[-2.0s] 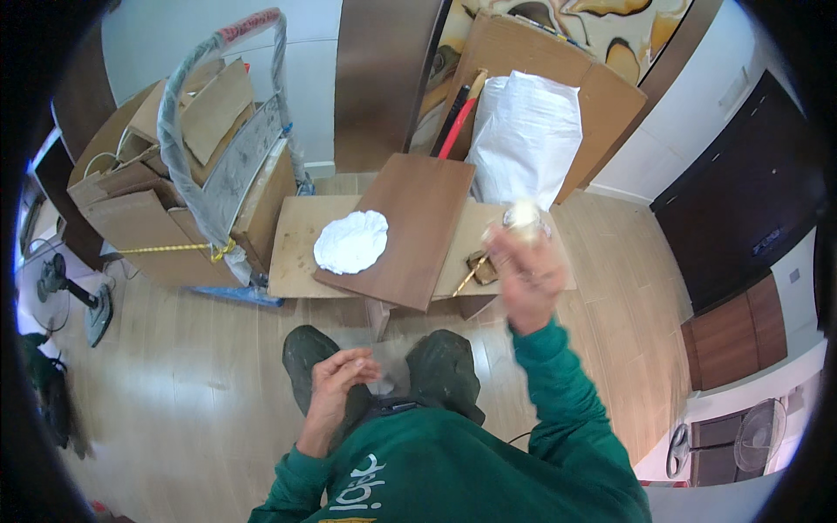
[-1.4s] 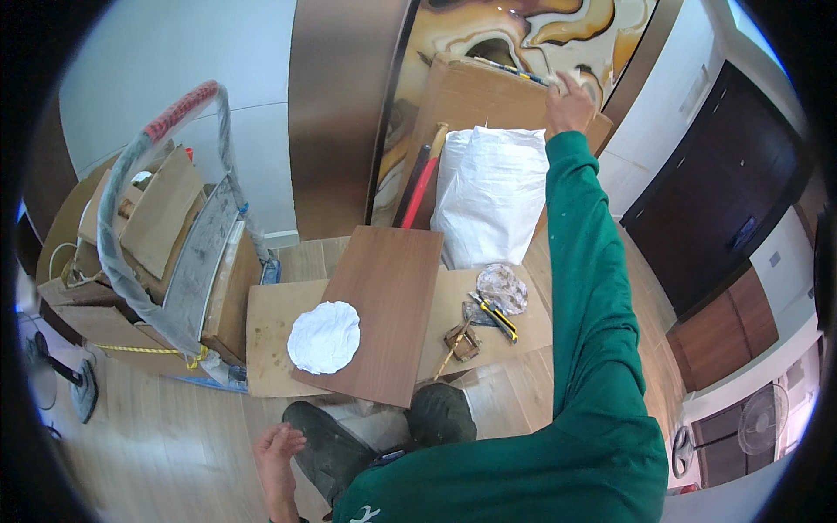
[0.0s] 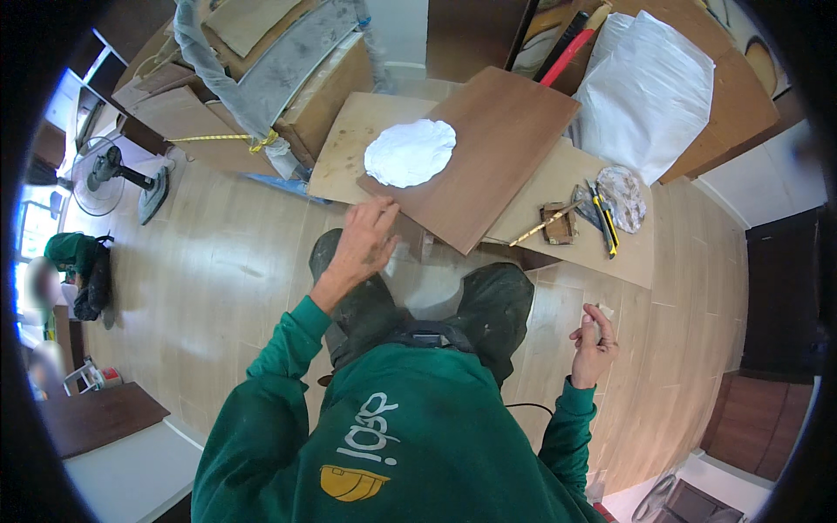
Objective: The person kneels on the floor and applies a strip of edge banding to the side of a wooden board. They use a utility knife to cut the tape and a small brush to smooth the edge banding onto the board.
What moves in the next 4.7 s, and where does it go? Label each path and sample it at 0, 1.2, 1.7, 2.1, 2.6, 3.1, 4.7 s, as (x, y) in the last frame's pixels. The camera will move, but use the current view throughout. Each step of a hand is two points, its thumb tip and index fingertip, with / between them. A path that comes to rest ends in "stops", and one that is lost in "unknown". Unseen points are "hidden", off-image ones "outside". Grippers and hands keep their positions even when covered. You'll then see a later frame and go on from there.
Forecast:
roll of cream masking tape: (598, 322) (550, 321) (514, 288) (484, 289) (459, 299) (447, 306) (399, 246)
left hand: (395, 240)/(397, 207) (479, 241)/(479, 226) (495, 316)/(495, 279) (472, 329)/(485, 299) (453, 344)/(461, 323) (446, 303)/(446, 283) (212, 251)/(214, 247)
right hand: (588, 316)/(588, 306) (537, 318)/(538, 305) (521, 292)/(533, 256) (509, 284)/(505, 263) (481, 305)/(486, 278) (446, 320)/(468, 280) (377, 246)/(395, 203)

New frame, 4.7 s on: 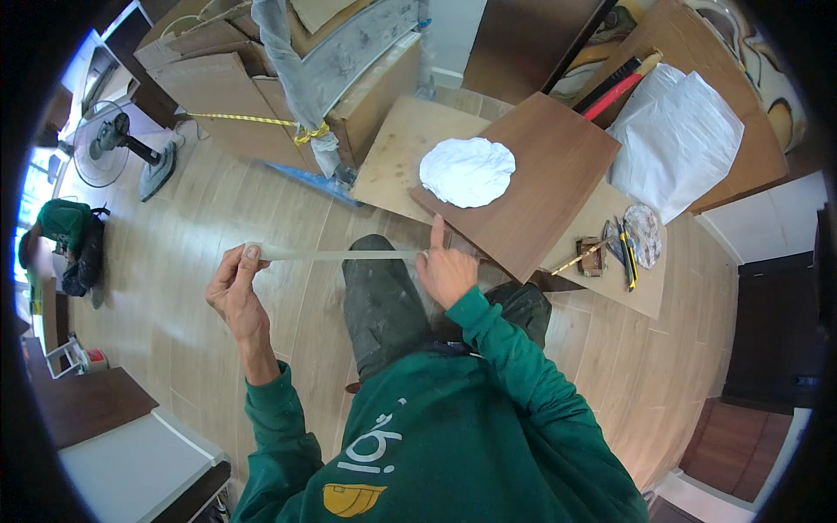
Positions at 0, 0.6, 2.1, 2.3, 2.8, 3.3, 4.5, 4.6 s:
roll of cream masking tape: (445, 259) (457, 269) (500, 293) (512, 278) stops
left hand: (251, 248)/(252, 243) (280, 228)/(277, 214) (599, 130)/(597, 117) (603, 134)/(599, 120) (606, 134)/(603, 120) (606, 134)/(601, 119) (608, 134)/(594, 117) (610, 134)/(595, 118)
right hand: (422, 257)/(445, 215) (441, 259)/(470, 214) (515, 282)/(498, 270) (525, 270)/(511, 255) stops

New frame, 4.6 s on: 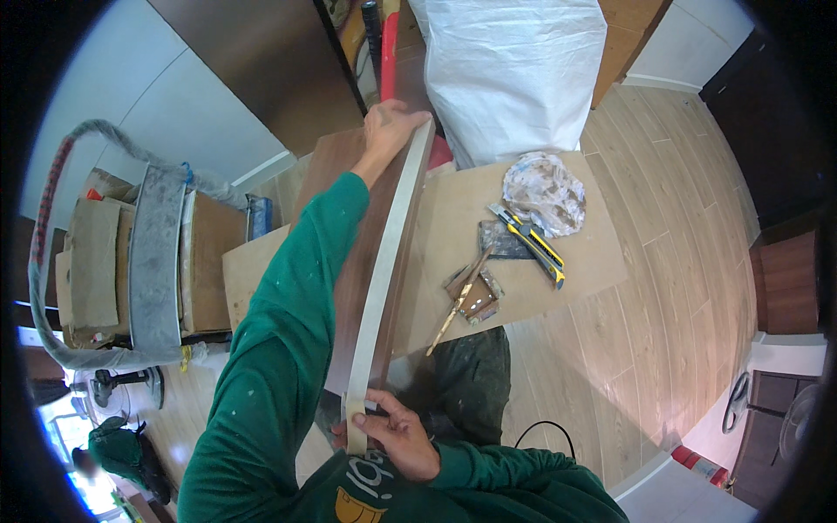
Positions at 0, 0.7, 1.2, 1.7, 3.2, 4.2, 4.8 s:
left hand: (425, 113)/(400, 107) (404, 194)/(397, 206) (404, 200)/(396, 207) (404, 201)/(397, 207) (432, 197)/(415, 158) (304, 375)/(325, 363) (355, 434)/(359, 418)
right hand: (360, 415)/(351, 396) (360, 412)/(354, 387) (361, 410)/(354, 386) (360, 410)/(353, 386) (357, 408)/(349, 385) (368, 406)/(354, 382) (413, 377)/(407, 364)

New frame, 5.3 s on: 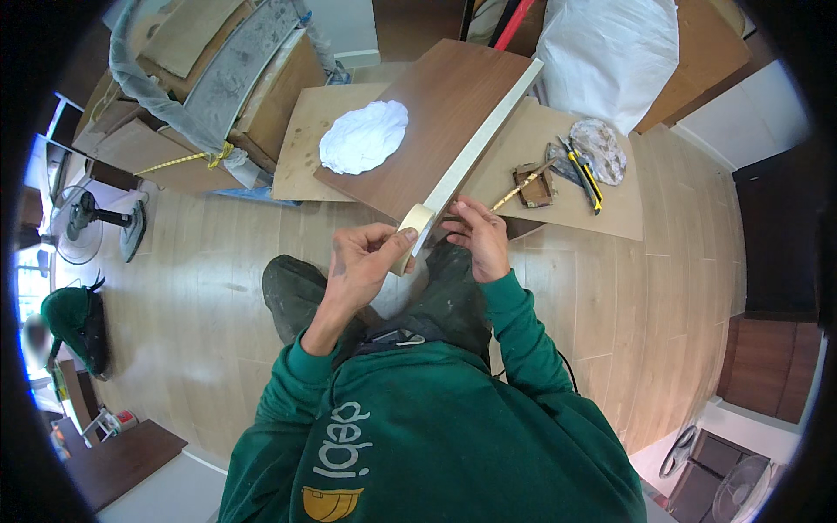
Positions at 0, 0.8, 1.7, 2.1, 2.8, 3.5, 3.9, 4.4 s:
roll of cream masking tape: (412, 239) (388, 242) (378, 247) (383, 244) (383, 245) (387, 246) (371, 268) (370, 277)
left hand: (410, 234)/(411, 245) (386, 230)/(388, 244) (371, 231)/(376, 246) (376, 231)/(380, 245) (375, 232)/(378, 248) (382, 239)/(385, 251) (378, 254)/(371, 258) (381, 259)/(380, 258)
right hand: (461, 203)/(456, 199) (446, 200)/(441, 195) (468, 153)/(472, 157) (470, 150)/(470, 153) (473, 150)/(476, 153) (495, 131)/(494, 138) (487, 146)/(483, 151) (478, 169)/(475, 172)

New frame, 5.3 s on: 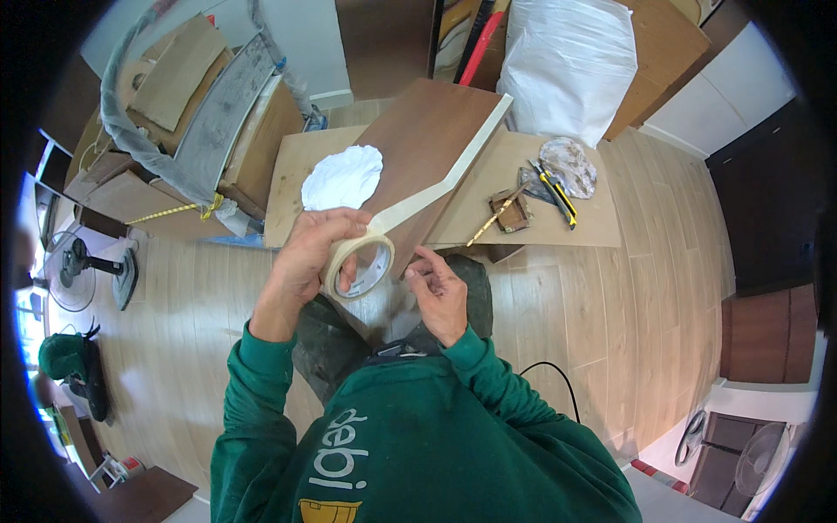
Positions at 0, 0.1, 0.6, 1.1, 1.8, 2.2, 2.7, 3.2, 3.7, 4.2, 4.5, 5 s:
roll of cream masking tape: (360, 264) (364, 249) (347, 267) (361, 315) (371, 320) (370, 320) (371, 321) (369, 322) (365, 320) (361, 319) (359, 318) (367, 321)
left hand: (358, 225)/(371, 225) (364, 208)/(379, 205) (357, 224)/(360, 226) (380, 283)/(374, 289) (388, 285)/(379, 295) (388, 285)/(379, 296) (389, 285)/(379, 292) (385, 284)/(376, 294) (380, 285)/(372, 292) (377, 283)/(369, 290) (376, 281)/(369, 290) (383, 283)/(377, 293)
right hand: (411, 274)/(417, 250) (410, 273)/(417, 249) (412, 273)/(419, 250) (418, 280)/(422, 261) (417, 276)/(421, 263) (427, 250)/(427, 249) (426, 225)/(436, 231) (425, 224)/(432, 234) (423, 223)/(431, 233) (465, 159)/(469, 170) (456, 172)/(462, 185) (448, 193)/(454, 205)

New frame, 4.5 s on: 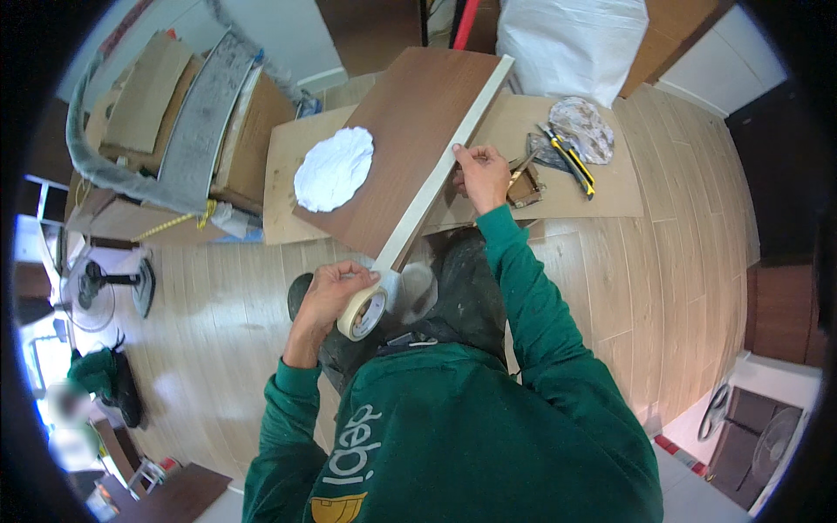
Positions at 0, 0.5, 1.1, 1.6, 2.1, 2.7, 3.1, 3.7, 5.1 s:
roll of cream masking tape: (362, 312) (371, 315) (373, 316) (372, 315) (371, 315) (371, 315) (373, 315) (382, 314) (362, 289)
left hand: (377, 273)/(371, 283) (383, 275)/(380, 285) (387, 277)/(381, 285) (386, 276)/(381, 287) (385, 276)/(381, 286) (386, 277)/(381, 285) (386, 277)/(381, 287) (392, 276)/(388, 284) (376, 250)/(388, 262)
right hand: (456, 145)/(464, 158) (448, 169)/(457, 181) (447, 169)/(456, 182) (447, 169)/(456, 182) (446, 169)/(456, 182) (448, 169)/(456, 182) (447, 169)/(456, 183) (415, 241)/(428, 248) (443, 270)/(439, 258)

